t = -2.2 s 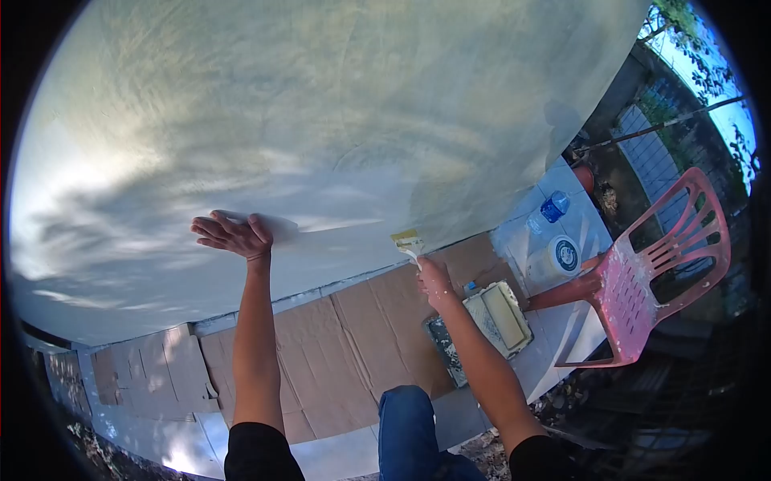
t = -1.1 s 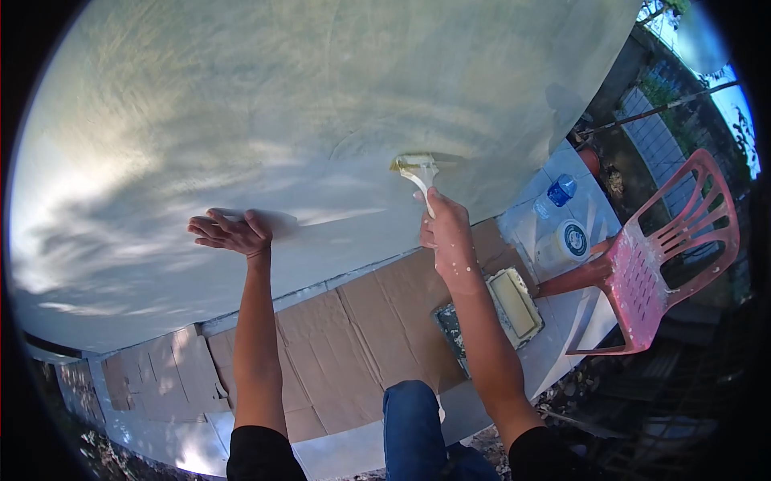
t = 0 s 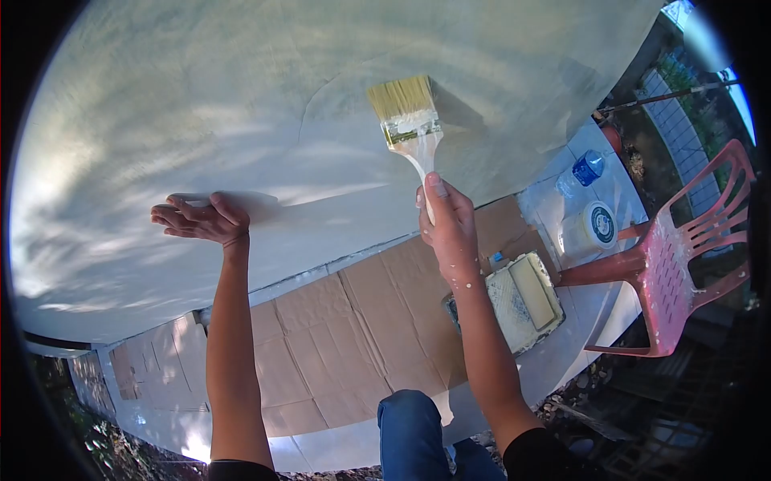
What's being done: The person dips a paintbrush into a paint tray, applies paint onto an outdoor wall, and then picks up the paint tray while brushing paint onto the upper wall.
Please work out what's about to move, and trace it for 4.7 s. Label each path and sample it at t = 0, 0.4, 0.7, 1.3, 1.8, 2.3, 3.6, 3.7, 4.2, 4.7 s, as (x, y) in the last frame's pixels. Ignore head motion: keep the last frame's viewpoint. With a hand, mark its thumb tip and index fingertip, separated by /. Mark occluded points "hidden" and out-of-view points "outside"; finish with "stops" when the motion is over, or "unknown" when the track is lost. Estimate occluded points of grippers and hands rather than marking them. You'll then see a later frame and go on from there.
white-handled paintbrush: (413, 132) (418, 210) (462, 122) (505, 274) (535, 294) (542, 295) (428, 260) (403, 237) (394, 215) (380, 150)
right hand: (433, 178)/(420, 211) (426, 221)/(421, 240) (478, 169)/(460, 210) (512, 292)/(513, 293) (540, 302)/(544, 299) (550, 303)/(551, 298) (443, 286)/(436, 282) (417, 263)/(410, 263) (412, 247)/(400, 242) (402, 203)/(387, 183)

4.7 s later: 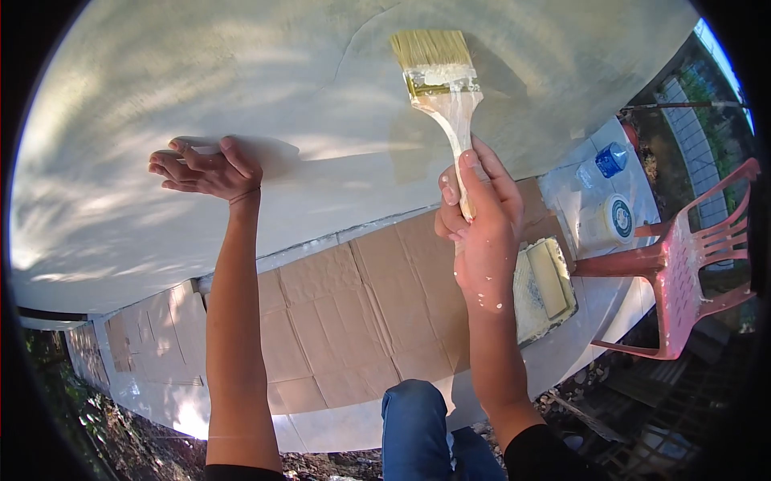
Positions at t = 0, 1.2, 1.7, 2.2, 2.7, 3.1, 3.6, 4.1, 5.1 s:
white-handled paintbrush: (445, 90) (414, 198) (421, 212) (409, 260) (381, 327) (373, 304) (376, 287) (420, 352) (413, 345)
left hand: (226, 138)/(171, 139) (229, 136)/(174, 140) (230, 134)/(180, 136) (231, 133)/(184, 137) stops
right hand: (469, 153)/(447, 130) (421, 222)/(414, 222) (429, 236)/(425, 239) (418, 281)/(411, 283) (403, 345)/(400, 336) (394, 319)/(394, 311) (396, 306)/(397, 298) (433, 368)/(430, 371) (427, 361)/(424, 363)

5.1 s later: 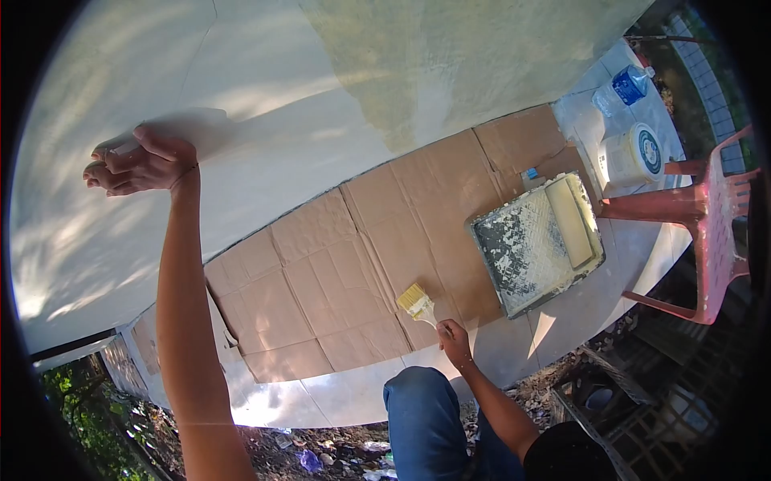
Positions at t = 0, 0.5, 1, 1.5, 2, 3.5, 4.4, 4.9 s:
white-handled paintbrush: (422, 309) (419, 176) (421, 180) (415, 154) (407, 145) (438, 151) (445, 101) (450, 128)
right hand: (438, 327)/(436, 328) (428, 190)/(427, 194) (431, 190)/(425, 198) (420, 163)/(419, 169) (414, 153)/(410, 162) (441, 160)/(435, 173) (462, 112)/(454, 136) (467, 155)/(464, 176)

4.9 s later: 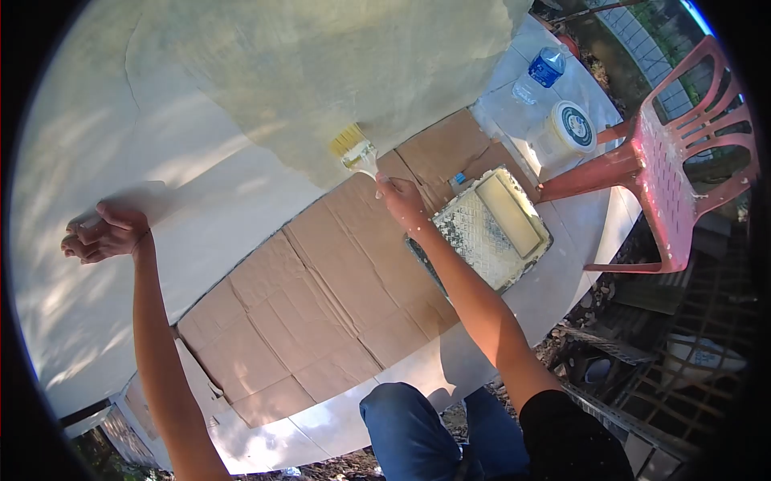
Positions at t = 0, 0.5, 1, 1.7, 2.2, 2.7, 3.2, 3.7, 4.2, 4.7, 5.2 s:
white-handled paintbrush: (359, 156) (514, 214) (510, 219) (535, 222) (365, 177) (362, 179) (362, 180) (361, 181) (381, 158) (391, 148) (416, 143)
right hand: (379, 178)/(381, 198) (525, 220)/(531, 217) (522, 219)/(525, 216) (541, 249)/(536, 247) (383, 194)/(382, 199) (372, 185)/(372, 187) (373, 187)/(372, 189) (370, 188)/(370, 193) (390, 166)/(390, 170) (409, 161)/(407, 164) (434, 158)/(433, 162)

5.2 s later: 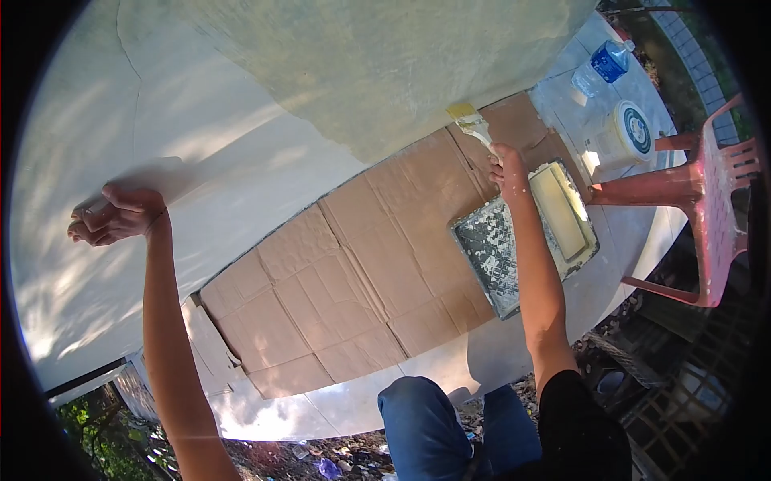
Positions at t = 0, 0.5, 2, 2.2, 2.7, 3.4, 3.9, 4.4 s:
white-handled paintbrush: (473, 125) (485, 58) hidden (365, 105) hidden hidden (238, 108) (262, 149)
left hand: (109, 177)/(80, 207) (107, 177)/(82, 208) (103, 187)/(70, 211) (103, 189)/(69, 213) (86, 215)/(60, 238) (68, 291)/(90, 289) stops
right hand: (492, 144)/(490, 148) (517, 112)/(500, 100) outside (387, 143)/(375, 150) unknown

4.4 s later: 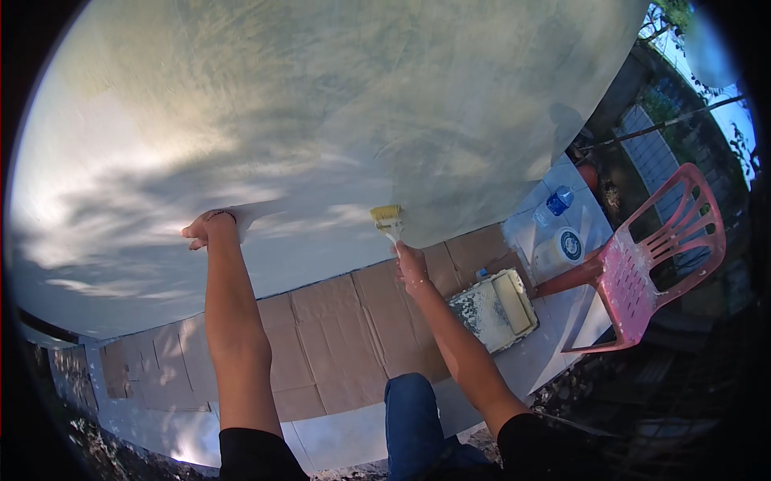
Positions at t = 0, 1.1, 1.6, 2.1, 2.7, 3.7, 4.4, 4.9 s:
white-handled paintbrush: (390, 226) (385, 205) (380, 223) (388, 163) (521, 320) (525, 323) (353, 244) (339, 164)
left hand: (187, 234)/(196, 248) (187, 233)/(193, 248) (185, 226)/(191, 236) (226, 238)/(213, 241) (236, 246)/(226, 248) (193, 219)/(195, 232) (185, 235)/(192, 248) (183, 237)/(193, 246)
right hand: (399, 240)/(391, 250) (390, 214)/(383, 228) (381, 245)/(378, 259) (402, 205)/(394, 230) (523, 318)/(526, 320) (527, 336)/(522, 333) (364, 268)/(357, 264) (350, 205)/(344, 194)

